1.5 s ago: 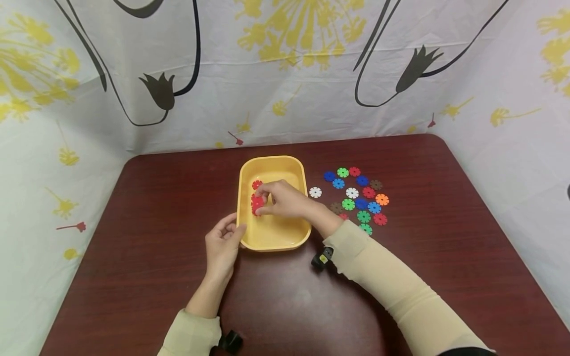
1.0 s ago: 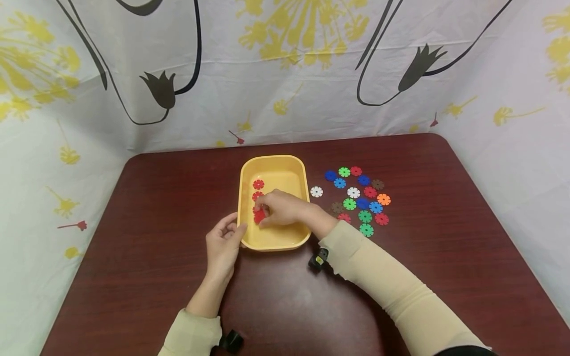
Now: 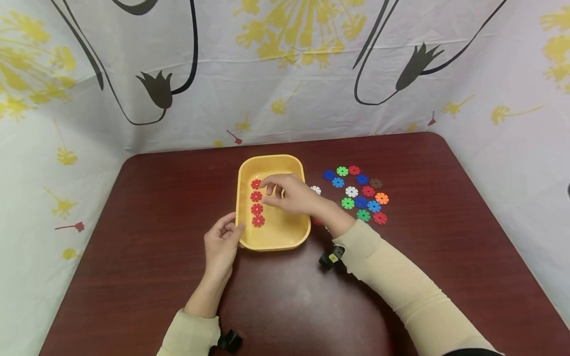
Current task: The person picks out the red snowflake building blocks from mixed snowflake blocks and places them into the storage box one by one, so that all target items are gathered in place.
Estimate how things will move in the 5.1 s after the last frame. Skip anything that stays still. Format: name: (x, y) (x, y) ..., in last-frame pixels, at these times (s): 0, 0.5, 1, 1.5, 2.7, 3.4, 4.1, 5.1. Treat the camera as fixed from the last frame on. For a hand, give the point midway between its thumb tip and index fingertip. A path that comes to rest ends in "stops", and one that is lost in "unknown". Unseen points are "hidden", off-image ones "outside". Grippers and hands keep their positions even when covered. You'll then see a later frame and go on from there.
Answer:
red snowflake block: (318, 222) (318, 222) (318, 222) (318, 222) (318, 217) (321, 213) (322, 189) (285, 195)
right hand: (266, 196) (290, 184) (311, 185) (320, 197) (324, 220) (322, 218) (324, 192) (287, 200)

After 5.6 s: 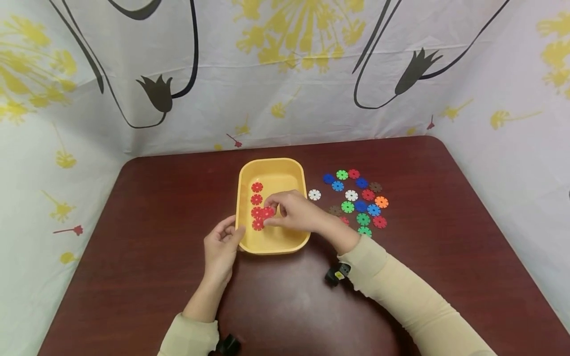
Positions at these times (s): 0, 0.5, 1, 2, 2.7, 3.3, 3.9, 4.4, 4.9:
red snowflake block: (267, 213) (259, 225) (259, 238) stops
right hand: (270, 217) (261, 229) (263, 241) (294, 195) (316, 194) (328, 199) (340, 211) (346, 223) (347, 226)

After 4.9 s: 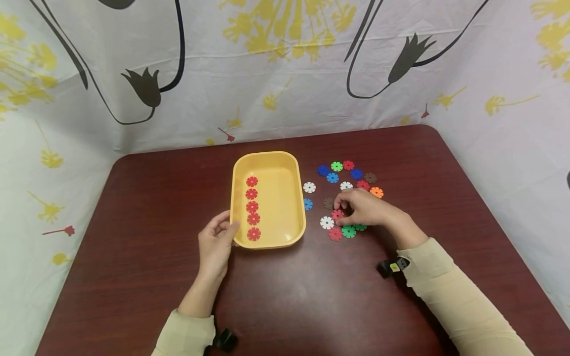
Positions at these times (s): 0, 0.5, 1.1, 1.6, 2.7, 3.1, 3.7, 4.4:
red snowflake block: (338, 215) (338, 211) (336, 201) (328, 187) (297, 177) (283, 177) (269, 174) (264, 173)
right hand: (343, 219) (340, 214) (338, 207) (330, 191) (299, 179) (284, 178) (271, 177) (265, 177)

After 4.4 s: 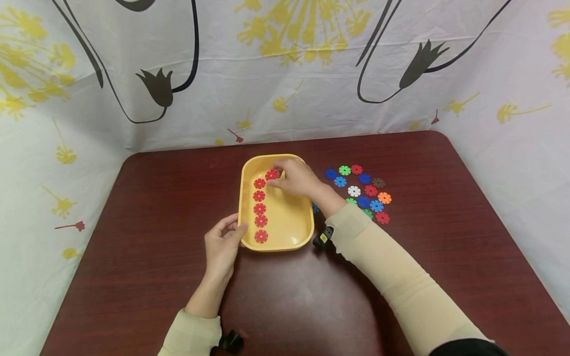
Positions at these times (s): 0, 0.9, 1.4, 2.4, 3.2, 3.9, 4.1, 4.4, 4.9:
right hand: (274, 179) (279, 174) (294, 166) (343, 153) (362, 168) (364, 169) (363, 169) (362, 169) (354, 165)

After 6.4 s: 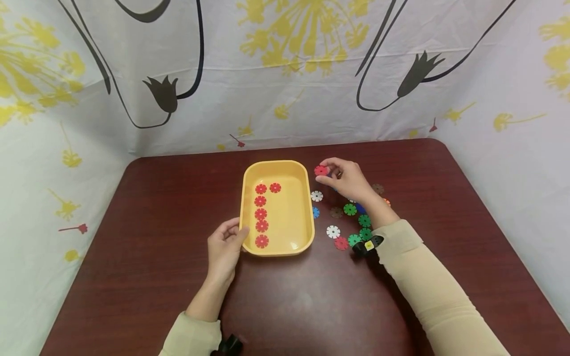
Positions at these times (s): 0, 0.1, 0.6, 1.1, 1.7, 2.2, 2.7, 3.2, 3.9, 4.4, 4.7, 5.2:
red snowflake block: (322, 171) (319, 170) (307, 172) (292, 174) (276, 181) (271, 187) (274, 197) stops
right hand: (323, 172) (321, 172) (308, 174) (294, 177) (277, 184) (270, 190) (276, 198) (278, 185) (308, 179) (330, 177) (343, 177) (360, 180)

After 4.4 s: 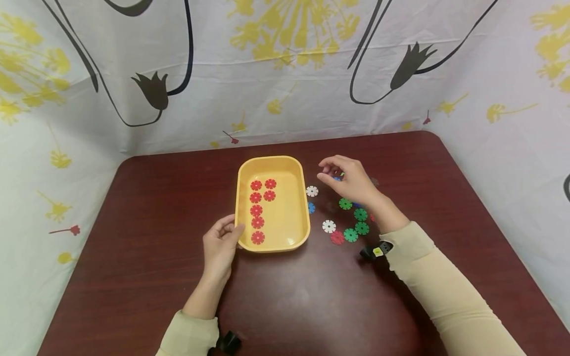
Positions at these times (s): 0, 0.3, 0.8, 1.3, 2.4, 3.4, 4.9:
red snowflake block: hidden hidden hidden hidden (365, 190) (357, 182) (321, 178)
right hand: (324, 172) (337, 172) (355, 174) (364, 184) (370, 191) (359, 184) (324, 180)

